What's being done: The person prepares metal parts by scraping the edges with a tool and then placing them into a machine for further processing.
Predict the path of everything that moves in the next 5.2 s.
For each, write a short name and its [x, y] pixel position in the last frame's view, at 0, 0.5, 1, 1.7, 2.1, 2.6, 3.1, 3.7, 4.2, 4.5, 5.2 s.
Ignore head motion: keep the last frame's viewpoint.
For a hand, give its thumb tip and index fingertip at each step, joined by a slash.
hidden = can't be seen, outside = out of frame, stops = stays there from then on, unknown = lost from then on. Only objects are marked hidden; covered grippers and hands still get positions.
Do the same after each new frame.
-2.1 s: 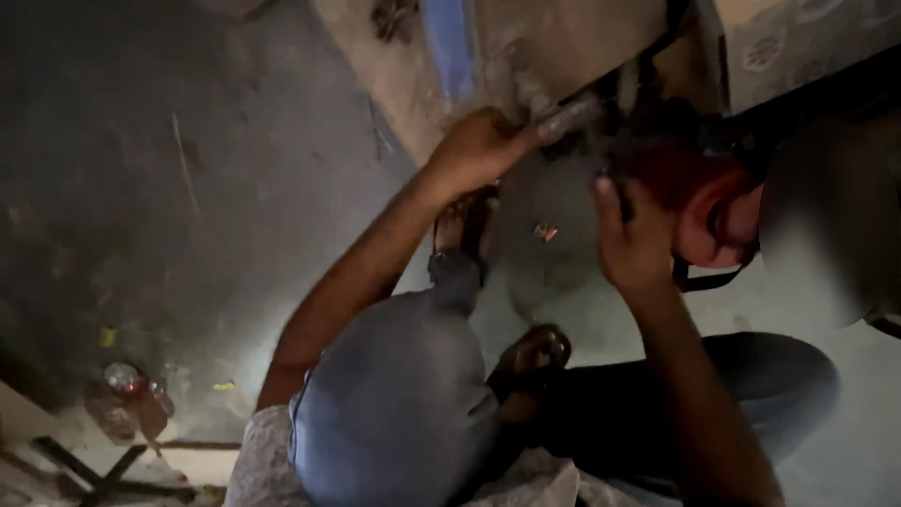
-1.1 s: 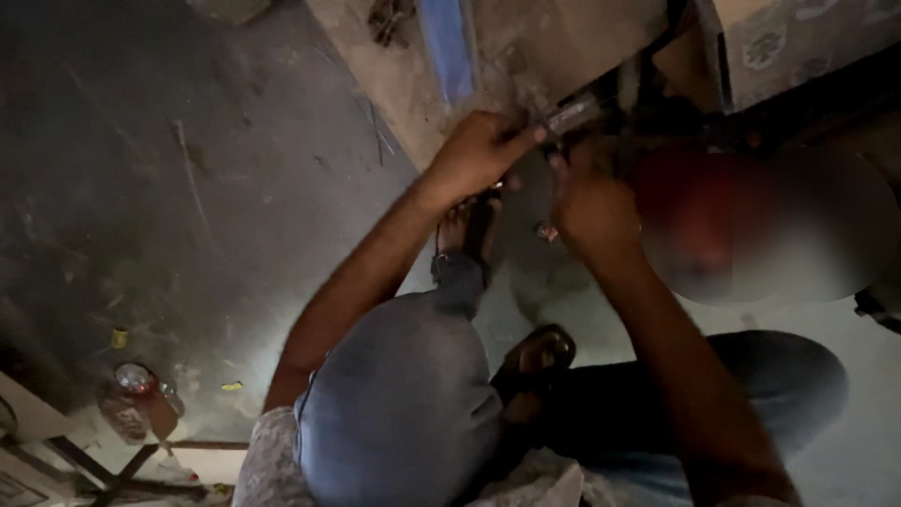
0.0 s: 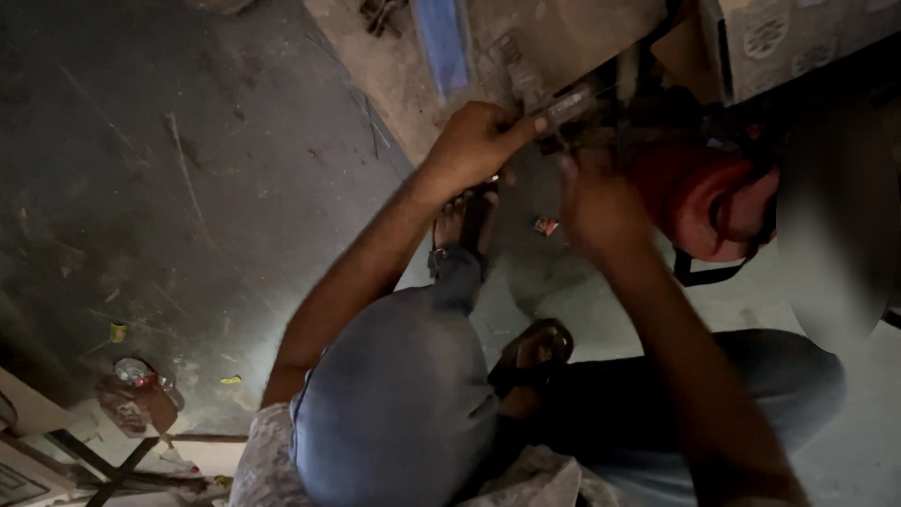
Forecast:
black-handled metal file: [566, 149] [560, 146] [601, 145] [570, 155] [560, 139] [595, 164] [577, 155] [612, 158] [575, 125] [573, 133] [621, 145]
thin metal rod with shiny end fitting: [546, 124] [546, 124] [549, 113] [547, 122] [547, 123] [555, 116] [553, 117] [559, 115] [561, 109] [561, 112] [565, 115]
right hand: [568, 168]/[580, 188] [561, 165]/[582, 162] [605, 167]/[604, 176] [572, 180]/[586, 178] [563, 161]/[580, 167] [598, 181]/[606, 193] [581, 177]/[589, 165] [614, 180]/[619, 184] [581, 145]/[585, 149] [577, 153]/[584, 145] [623, 160]/[625, 169]

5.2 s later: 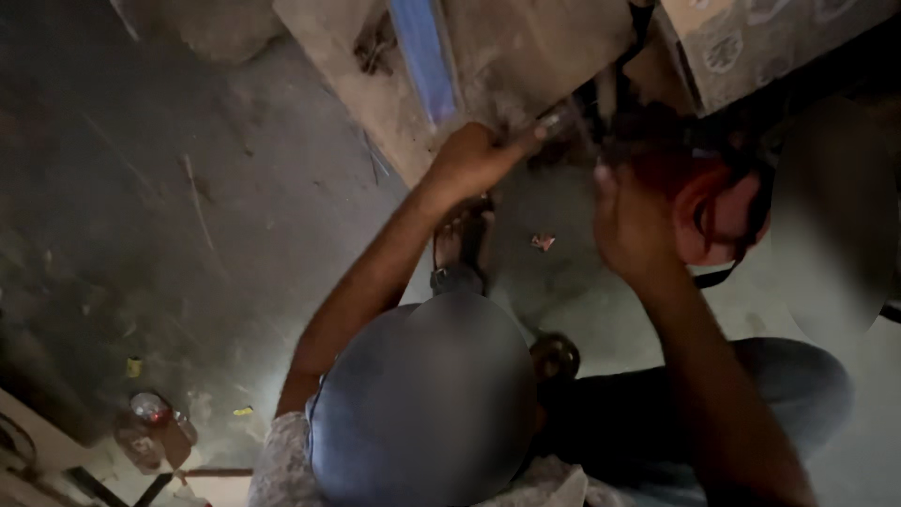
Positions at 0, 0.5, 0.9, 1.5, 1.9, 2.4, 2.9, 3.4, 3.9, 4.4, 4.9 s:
black-handled metal file: [597, 155] [567, 162] [573, 170] [593, 164] [562, 146] [576, 166] [594, 162] [579, 161] [565, 137] [601, 190] [568, 148]
left hand: [536, 135]/[486, 178] [535, 130]/[482, 168] [535, 131]/[498, 164] [540, 135]/[485, 176] [541, 132]/[489, 178] [538, 130]/[497, 169] [544, 123]/[502, 170] [547, 125]/[516, 165] [548, 125]/[507, 170] stops
right hand: [599, 169]/[604, 177] [569, 182]/[582, 185] [572, 186]/[585, 178] [602, 180]/[602, 195] [566, 155]/[569, 173] [578, 182]/[588, 176] [598, 174]/[604, 196] [583, 172]/[598, 185] [568, 147]/[578, 156] [606, 209]/[612, 218] [572, 164]/[583, 170]

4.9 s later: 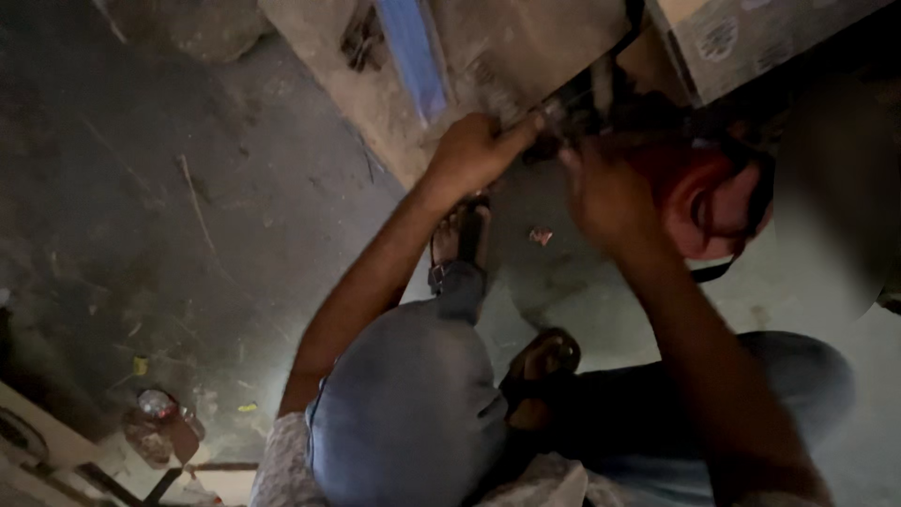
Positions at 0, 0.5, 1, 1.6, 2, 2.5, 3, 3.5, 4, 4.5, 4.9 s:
black-handled metal file: [563, 142] [601, 159] [572, 153] [581, 134] [601, 158] [579, 152] [564, 129] [554, 39] [530, 33] stops
thin metal rod with shiny end fitting: [541, 120] [543, 121] [540, 117] [542, 118] [546, 116] [544, 116] [545, 117] [526, 127] [517, 136] [517, 138] [519, 146]
left hand: [538, 122]/[503, 167] [538, 126]/[501, 165] [539, 123]/[498, 164] [539, 122]/[501, 167] [544, 117]/[494, 169] [542, 123]/[498, 160] [544, 122]/[498, 169] [505, 125]/[482, 172] [482, 170]/[481, 173] stops
right hand: [567, 158]/[580, 164] [604, 175]/[614, 181] [575, 170]/[588, 154] [579, 148]/[588, 158] [607, 172]/[610, 191] [584, 168]/[592, 173] [569, 154]/[578, 149] [567, 118]/[589, 66] [527, 173]/[536, 151] [475, 261]/[453, 227] [443, 261]/[440, 255]

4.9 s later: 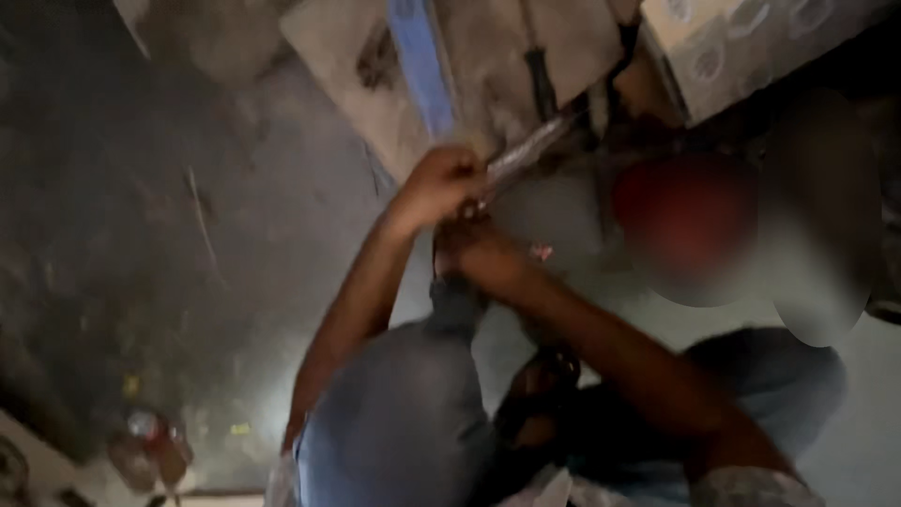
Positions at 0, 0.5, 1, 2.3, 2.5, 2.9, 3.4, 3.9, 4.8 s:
thin metal rod with shiny end fitting: [524, 152] [479, 85] [274, 138] hidden hidden hidden hidden hidden hidden
left hand: [488, 175]/[486, 181] [442, 146]/[446, 147] [311, 296]/[337, 286] unknown
right hand: [447, 263]/[444, 258] [526, 224]/[508, 183] [584, 259]/[595, 226] unknown

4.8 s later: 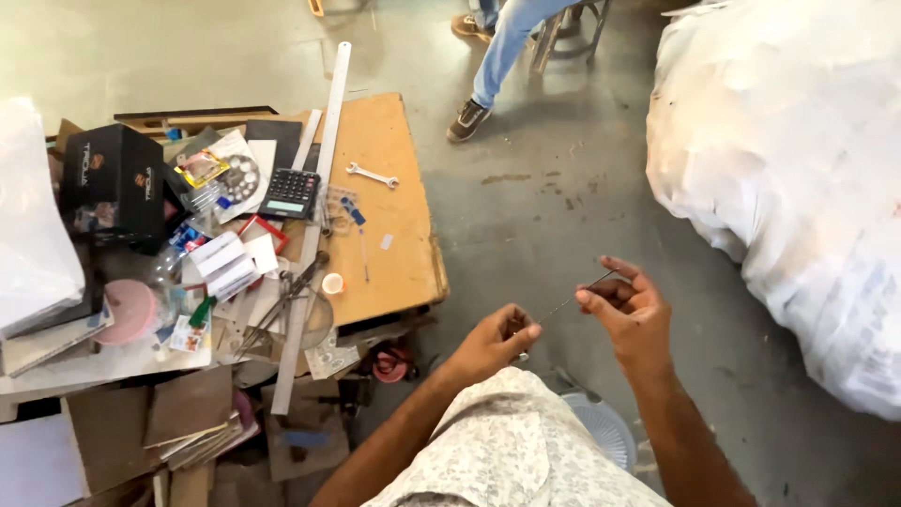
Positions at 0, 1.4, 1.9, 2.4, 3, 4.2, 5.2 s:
thin metal rod with shiny end fitting: [567, 301] outside outside outside outside outside outside
left hand: [535, 329]/[531, 334] outside outside outside outside outside outside
right hand: [586, 295]/[602, 263] outside outside outside outside outside outside

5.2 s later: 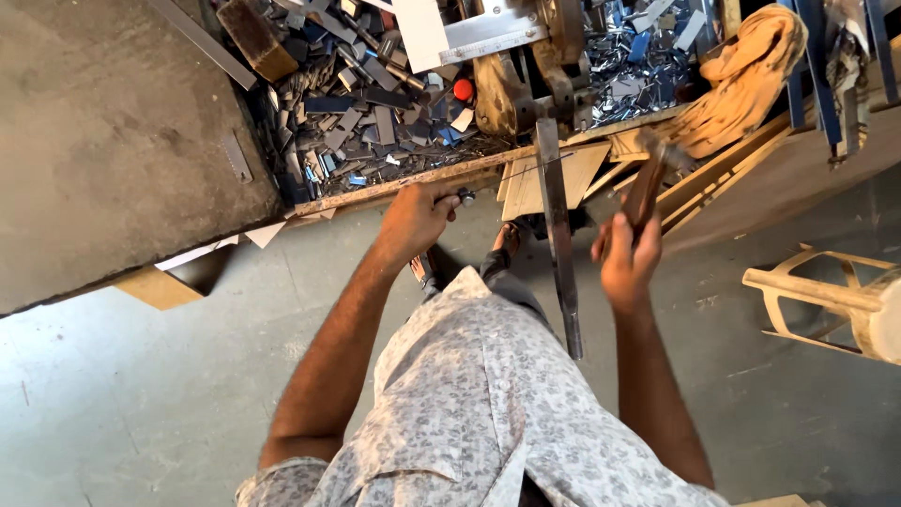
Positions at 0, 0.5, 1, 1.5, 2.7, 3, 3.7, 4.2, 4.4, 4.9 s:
thin metal rod with shiny end fitting: [524, 172] [522, 170] [524, 168] [534, 164] [567, 155] [575, 151] [583, 148] [577, 145] [530, 157] [582, 207]
wooden-handled hammer: [643, 197] [572, 202] [567, 202] [570, 200] [574, 200] [578, 200] [574, 198] [619, 191] [634, 149] hidden
left hand: [455, 197]/[455, 202] [461, 192]/[461, 197] [464, 190]/[465, 193] [474, 186]/[473, 192] [514, 168]/[513, 172] [521, 166]/[520, 168] [528, 163]/[527, 167] [520, 164]/[521, 169] [477, 192]/[483, 190] [508, 250]/[516, 248]
right hand: [618, 212]/[616, 200] [563, 221]/[566, 232] [561, 221]/[568, 215] [564, 220]/[569, 215] [565, 219]/[571, 212] [567, 221]/[573, 218] [565, 218]/[573, 214] [593, 209]/[591, 206] [617, 164]/[647, 139] [545, 244]/[549, 225]

